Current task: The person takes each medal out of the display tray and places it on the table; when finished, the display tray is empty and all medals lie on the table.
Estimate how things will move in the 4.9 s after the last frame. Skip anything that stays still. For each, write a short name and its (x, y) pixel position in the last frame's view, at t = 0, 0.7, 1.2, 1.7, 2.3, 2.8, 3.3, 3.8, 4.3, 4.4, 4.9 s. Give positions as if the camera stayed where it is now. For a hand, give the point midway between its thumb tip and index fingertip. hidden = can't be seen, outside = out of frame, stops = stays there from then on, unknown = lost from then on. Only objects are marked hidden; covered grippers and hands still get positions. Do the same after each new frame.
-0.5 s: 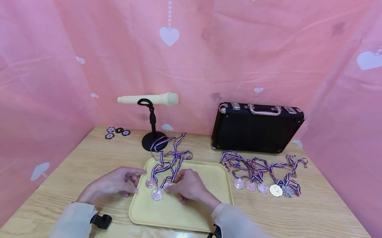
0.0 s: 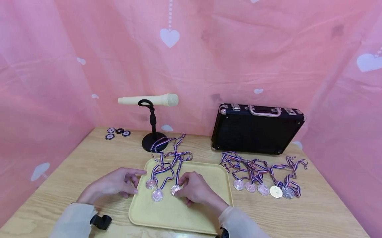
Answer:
silver medal with striped ribbon: (176, 190) (187, 183) (217, 162) (255, 150) (322, 136) (357, 119) (303, 185) (299, 192) (299, 194) stops
right hand: (183, 191) (194, 182) (223, 162) (262, 149) (333, 136) (364, 121) (311, 186) (306, 192) (307, 194) (308, 194) (302, 181)

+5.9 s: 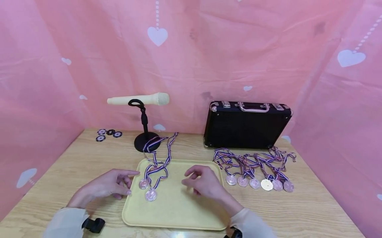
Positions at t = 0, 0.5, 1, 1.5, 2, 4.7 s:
silver medal with striped ribbon: (151, 195) (151, 195) (151, 194) (154, 194) (160, 190) (307, 172)
right hand: (190, 179) (162, 192) (158, 198) (162, 195) (166, 191) (316, 173)

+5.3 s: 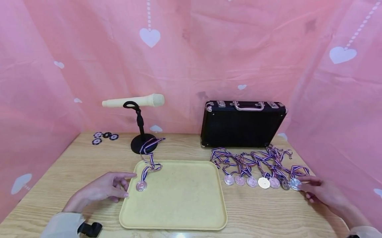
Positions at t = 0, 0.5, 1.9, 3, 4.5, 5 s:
bronze medal with striped ribbon: (141, 186) (141, 186) (141, 186) (144, 183) (217, 175) (218, 179)
left hand: (139, 185) (139, 185) (140, 185) (139, 186) (131, 186) (131, 186)
right hand: (303, 183) (302, 186) (192, 169) (151, 186) (225, 173) (225, 179)

